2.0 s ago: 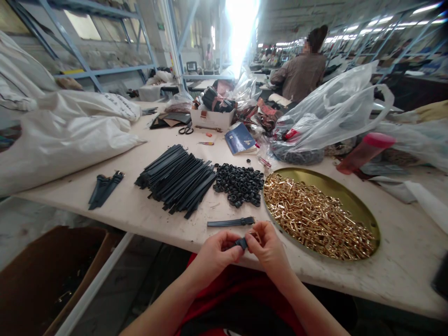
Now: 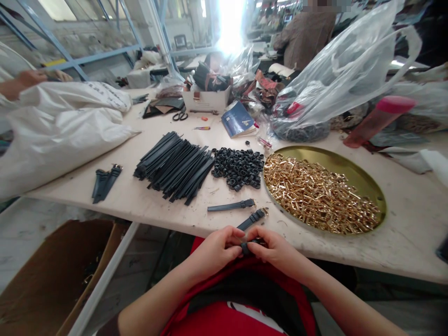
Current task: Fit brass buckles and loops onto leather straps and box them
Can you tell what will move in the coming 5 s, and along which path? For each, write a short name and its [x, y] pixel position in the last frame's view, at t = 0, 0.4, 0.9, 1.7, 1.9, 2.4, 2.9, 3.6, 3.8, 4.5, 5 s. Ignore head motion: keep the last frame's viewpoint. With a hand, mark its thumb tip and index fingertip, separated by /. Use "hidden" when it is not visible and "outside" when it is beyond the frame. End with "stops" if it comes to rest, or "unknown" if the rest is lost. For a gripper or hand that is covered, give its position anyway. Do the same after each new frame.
black leather strap with buckle: [245, 247] [246, 253] [246, 252] [223, 219] [224, 219] [231, 217] [240, 215] stops
black leather strap: hidden hidden hidden hidden hidden [231, 238] [232, 249] [222, 241] [236, 217] [228, 218] [242, 208]
black leather loop: hidden hidden hidden hidden hidden hidden hidden [253, 186] [250, 200] hidden hidden
left hand: [241, 252]/[246, 239] [242, 254]/[246, 243] [242, 252]/[247, 245] [201, 180]/[200, 178] [198, 176]/[197, 176] [236, 224]/[236, 230] [230, 239]/[233, 228] [234, 219]/[241, 216] [238, 213]/[243, 220] [239, 214]/[244, 218] [243, 208]/[244, 215]
right hand: [248, 244]/[247, 244] [253, 254]/[248, 257] [252, 250]/[249, 250] [237, 213]/[236, 201] [240, 212]/[239, 200] [256, 216]/[241, 214] [254, 209]/[258, 216] [253, 190]/[253, 191] [254, 196]/[249, 196] [270, 191]/[269, 194] [283, 179]/[282, 182]

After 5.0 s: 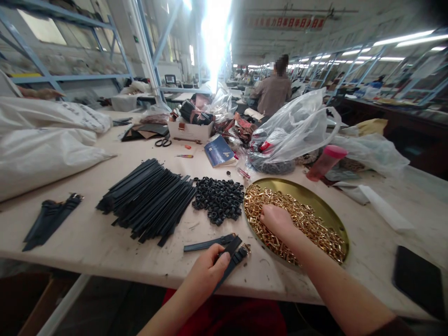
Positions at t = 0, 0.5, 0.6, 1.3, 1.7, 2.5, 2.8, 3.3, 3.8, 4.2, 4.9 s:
black leather strap: [225, 253] [220, 247] [217, 249] [215, 259] [218, 264] [220, 273] [220, 271] [220, 288] [220, 294] [227, 298] [229, 285]
brass buckle: hidden [233, 243] [228, 246] [229, 259] [231, 272] [229, 286] [236, 276] [228, 278] [229, 288] [229, 299] [225, 288]
left hand: [227, 253]/[228, 261] [233, 248]/[232, 251] [227, 251]/[227, 254] [223, 267]/[222, 268] [228, 273]/[232, 270] [227, 288]/[230, 287] [224, 281]/[225, 289] [227, 291]/[230, 295] [228, 298]/[224, 308] [228, 295]/[226, 309] [227, 292]/[226, 302]
right hand: [264, 214]/[264, 217] [233, 245]/[235, 246] [231, 252]/[230, 242] [233, 274]/[229, 240] [230, 283]/[226, 255] [232, 293]/[230, 295] [236, 273]/[235, 264] [229, 278]/[229, 273] [232, 285]/[232, 291] [234, 279]/[231, 296] [235, 272]/[231, 286]

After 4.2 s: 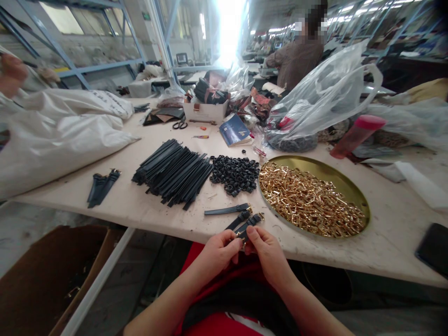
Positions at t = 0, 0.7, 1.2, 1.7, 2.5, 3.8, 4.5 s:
black leather strap: [242, 242] [243, 232] [242, 225] [233, 201] [237, 225] [243, 229] [247, 238]
brass buckle: [243, 243] [240, 236] [238, 226] [247, 203] [240, 222] [258, 224] [257, 229]
black leather loop: hidden hidden hidden [250, 186] [245, 219] [247, 231] hidden
left hand: [242, 240]/[240, 250] [242, 239]/[240, 245] [243, 233]/[234, 238] [234, 208]/[234, 212] [242, 227]/[244, 220] [250, 239]/[250, 234] [250, 246]/[252, 237]
right hand: [248, 228]/[245, 242] [249, 224]/[245, 235] [242, 226]/[243, 235] [252, 190]/[250, 192] [246, 218]/[246, 218] [249, 221]/[248, 225] [253, 224]/[250, 228]

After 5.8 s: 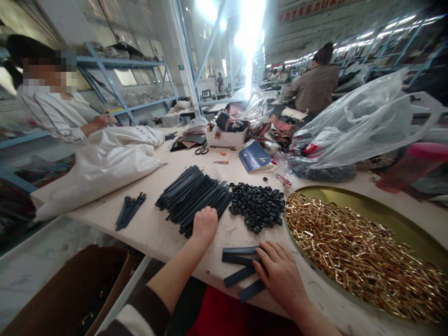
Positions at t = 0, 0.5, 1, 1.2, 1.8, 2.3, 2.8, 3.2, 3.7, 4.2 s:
black leather strap: hidden [250, 224] [245, 288] [242, 283] [254, 278] [260, 282] [263, 291] [267, 299] [259, 298] [259, 320]
black leather loop: hidden hidden hidden hidden [284, 234] [275, 260] [271, 286] hidden hidden hidden
left hand: [212, 215]/[213, 216] [230, 238]/[230, 239] [254, 261]/[258, 258] [250, 259]/[253, 256] [265, 256]/[263, 263] [266, 277]/[268, 289] [260, 296]/[256, 314] [264, 298]/[266, 312] [249, 304]/[249, 310] [249, 308]/[248, 311]
right hand: [256, 260]/[254, 249] [280, 256]/[277, 240] [274, 228]/[269, 227] [272, 226]/[272, 225] [289, 232]/[285, 235] [281, 261]/[279, 259] [277, 291]/[268, 279] [272, 298]/[261, 296] [280, 308]/[267, 299] outside/[262, 327]

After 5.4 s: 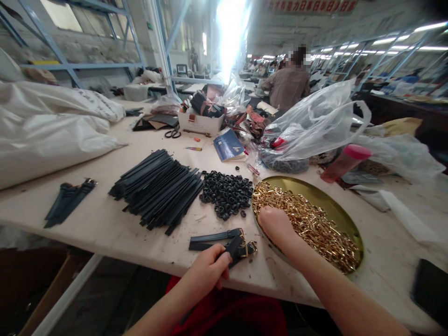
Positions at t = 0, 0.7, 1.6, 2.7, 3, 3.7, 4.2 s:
black leather strap: [227, 254] [222, 266] [230, 272] [233, 286] [235, 278] [226, 239] [229, 266]
brass buckle: hidden [235, 266] [240, 265] [227, 286] [227, 279] [240, 235] hidden
black leather loop: hidden hidden hidden hidden hidden [239, 217] [242, 256]
left hand: [229, 254]/[228, 264] [234, 269]/[230, 272] [232, 281]/[231, 297] [232, 291]/[228, 299] [234, 285]/[225, 290] [224, 242]/[226, 243] [232, 267]/[232, 273]
right hand: [264, 215]/[263, 218] [235, 272]/[234, 277] [243, 264]/[243, 258] [238, 285]/[237, 287] [232, 282]/[235, 282] [239, 221]/[242, 223] [243, 258]/[243, 255]

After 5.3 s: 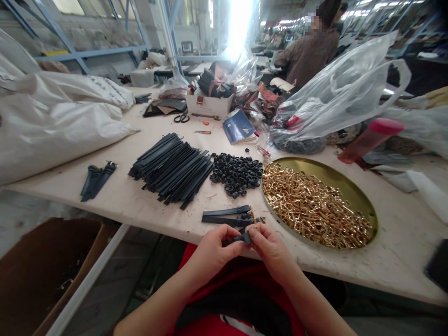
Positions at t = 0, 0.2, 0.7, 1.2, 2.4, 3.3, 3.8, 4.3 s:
black leather strap: [236, 240] [237, 239] [247, 260] [238, 226] hidden hidden hidden hidden
black leather strap: hidden hidden hidden hidden [217, 231] [221, 247] [235, 237] [226, 217]
brass buckle: hidden [255, 231] [263, 262] [255, 230] hidden hidden hidden hidden
black leather loop: hidden hidden hidden hidden [243, 191] [243, 214] [248, 224] hidden
left hand: [245, 243]/[242, 242] [243, 246]/[243, 242] [252, 269]/[250, 260] [241, 233]/[239, 240] [225, 225]/[231, 218] [233, 229]/[235, 239] [239, 239]/[244, 233] [233, 209]/[235, 219]
right hand: [249, 231]/[251, 239] [249, 233]/[252, 233] [251, 258]/[249, 263] [244, 224]/[239, 226] [244, 194]/[244, 195] [248, 213]/[244, 210] [243, 225]/[244, 224] [275, 186]/[275, 189]

